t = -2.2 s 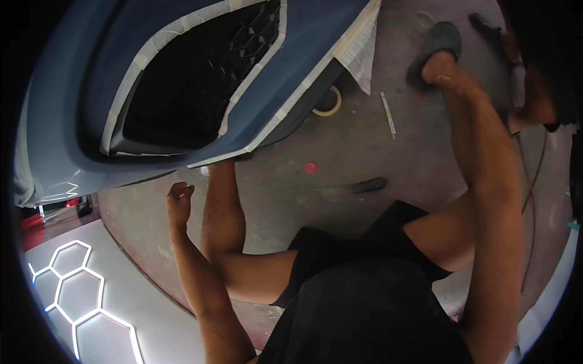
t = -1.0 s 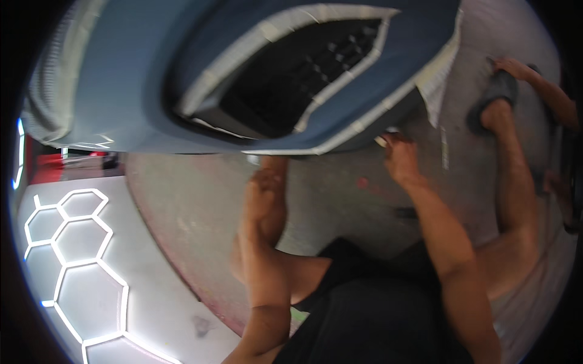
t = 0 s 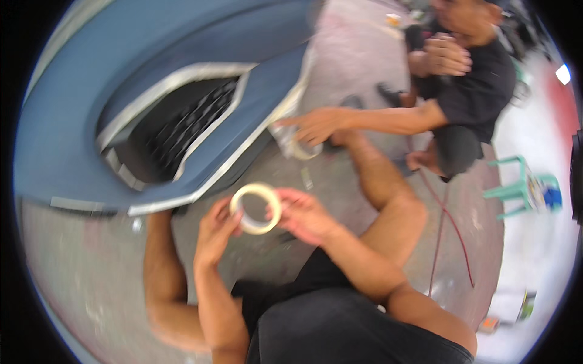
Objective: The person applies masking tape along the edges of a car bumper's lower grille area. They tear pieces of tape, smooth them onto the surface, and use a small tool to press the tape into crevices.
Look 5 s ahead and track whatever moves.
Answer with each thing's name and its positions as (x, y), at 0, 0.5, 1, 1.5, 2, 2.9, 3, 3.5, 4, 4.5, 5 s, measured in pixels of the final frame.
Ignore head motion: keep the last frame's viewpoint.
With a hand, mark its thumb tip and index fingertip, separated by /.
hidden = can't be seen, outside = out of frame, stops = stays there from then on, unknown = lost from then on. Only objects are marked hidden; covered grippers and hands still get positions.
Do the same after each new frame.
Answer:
roll of cream masking tape: (256, 208) (242, 203) (231, 193) (234, 198) (227, 213) (223, 230) (218, 232) (214, 230) (215, 239) (216, 241) (204, 249)
left hand: (242, 212)/(238, 200) (227, 206)/(222, 190) (224, 194)/(234, 193) (229, 188)/(241, 183) (227, 190)/(232, 179) (222, 205)/(220, 188) (216, 210)/(211, 190) (248, 245)/(206, 193) (236, 237)/(211, 198) (241, 226)/(218, 189) (210, 212)/(203, 197)
right hand: (283, 203)/(269, 192) (278, 195)/(268, 178) (270, 175)/(260, 149) (261, 193)/(254, 161) (243, 237)/(256, 174) (249, 249)/(239, 218) (245, 253)/(235, 228) (245, 244)/(236, 235) (248, 248)/(237, 243) (241, 252)/(234, 241) (235, 255)/(226, 246)

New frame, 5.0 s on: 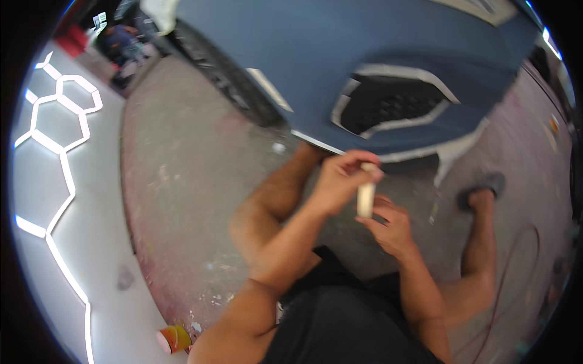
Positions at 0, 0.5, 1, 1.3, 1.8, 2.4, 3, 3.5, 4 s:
roll of cream masking tape: (366, 192) (368, 194) (374, 191) (373, 187) (379, 190) (379, 188) (386, 202) (399, 188) (409, 193)
left hand: (376, 175)/(378, 163) (365, 164)/(371, 168) (369, 173)/(368, 166) (364, 169)/(367, 161) (371, 174)/(373, 160) (367, 175)/(369, 161) (371, 212)/(377, 187) (391, 197)/(393, 190) (397, 208)/(406, 192)
right hand: (361, 220)/(362, 209) (357, 225)/(356, 213) (364, 210)/(363, 193) (367, 213)/(365, 202) (370, 222)/(368, 215) (380, 217)/(376, 199) (397, 202)/(396, 184) (391, 206)/(407, 185) (393, 213)/(424, 188)

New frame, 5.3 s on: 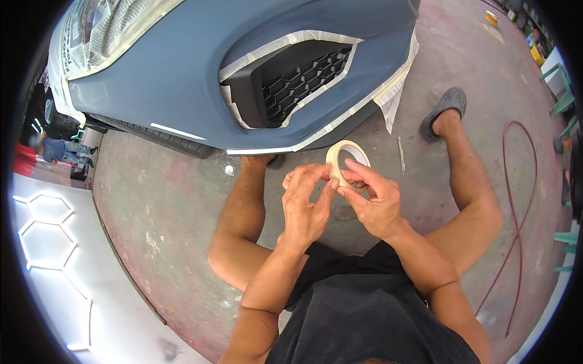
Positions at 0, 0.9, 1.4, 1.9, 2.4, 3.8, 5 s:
roll of cream masking tape: (348, 165) (343, 165) (344, 167) (349, 167) (341, 158) (350, 170) (330, 143)
short strip of masking tape: hidden hidden hidden hidden hidden (316, 160) (294, 161)
left hand: (335, 180)/(331, 171) (333, 180)/(328, 167) (313, 185)/(322, 171) (330, 180)/(322, 167) (328, 172)/(325, 153) (296, 153)/(296, 156) (287, 155)/(271, 157)
right hand: (340, 191)/(347, 160) (336, 190)/(343, 155) (332, 193)/(334, 156) (337, 188)/(342, 152) (343, 173)/(345, 136) (350, 179)/(345, 123) (314, 163)/(309, 163)

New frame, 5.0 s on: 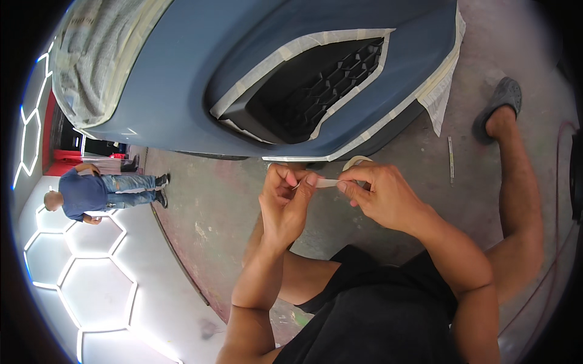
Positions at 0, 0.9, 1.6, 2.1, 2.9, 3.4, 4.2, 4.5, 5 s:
roll of cream masking tape: (358, 167) hidden (401, 202) stops
short strip of masking tape: (321, 183) (327, 213) (318, 161) (318, 157) (275, 134) (269, 147) (246, 127) (245, 124) (242, 122)
left hand: (312, 177)/(294, 180) (329, 211)/(316, 209) (304, 164)/(301, 159) (309, 156)/(303, 146) (266, 162)/(271, 157) (262, 158)/(264, 149) (245, 145)/(257, 135) (243, 140)/(252, 138) (242, 136)/(250, 136)
right hand: (343, 185)/(339, 182) (337, 219)/(340, 217) (365, 188)/(363, 174) (324, 157)/(324, 150) (293, 132)/(293, 132) (281, 138)/(285, 137) (243, 120)/(238, 101) (246, 119)/(239, 98) (241, 111)/(235, 98)

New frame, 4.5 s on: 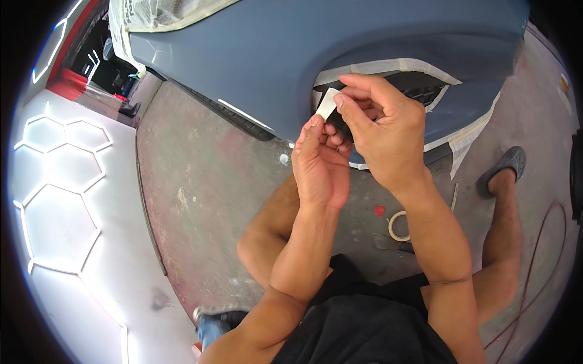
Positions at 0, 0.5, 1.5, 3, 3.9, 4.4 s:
short strip of masking tape: (327, 104) (329, 100) (331, 91) (330, 83) (323, 84) (307, 82)
left hand: (312, 118)/(321, 120) (316, 114)/(323, 117) (323, 106)/(333, 107) (318, 101)/(330, 102) (316, 103)/(325, 104) (304, 108)/(323, 95)
right hand: (340, 99)/(340, 78) (343, 90)/(341, 76) (339, 83)/(343, 64) (340, 77)/(348, 64) (333, 77)/(339, 63) (326, 85)/(327, 68)

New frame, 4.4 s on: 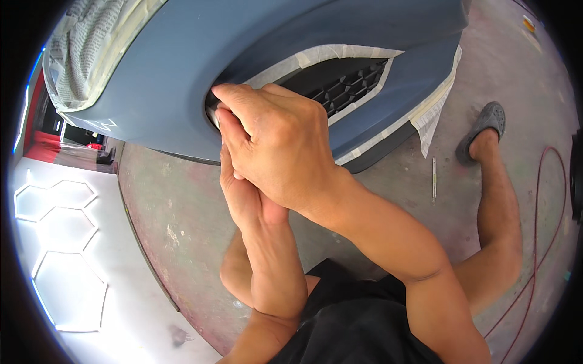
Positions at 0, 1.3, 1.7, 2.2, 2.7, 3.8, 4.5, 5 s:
short strip of masking tape: (214, 116) (231, 122) (243, 113) (241, 119) (247, 112) (228, 126) (231, 120) (224, 120)
left hand: (227, 139)/(241, 119) (236, 133)/(252, 114) (244, 124)/(255, 124) (265, 136)/(253, 138) (260, 124)/(240, 126) (248, 135)/(231, 134) (249, 135)/(233, 132) (238, 137)/(224, 131)
right hand: (227, 114)/(221, 97) (230, 109)/(232, 95) (240, 102)/(244, 89) (244, 99)/(249, 89) (248, 99)/(251, 90) (226, 115)/(227, 107) (230, 109)/(235, 111) (250, 116)/(244, 103)

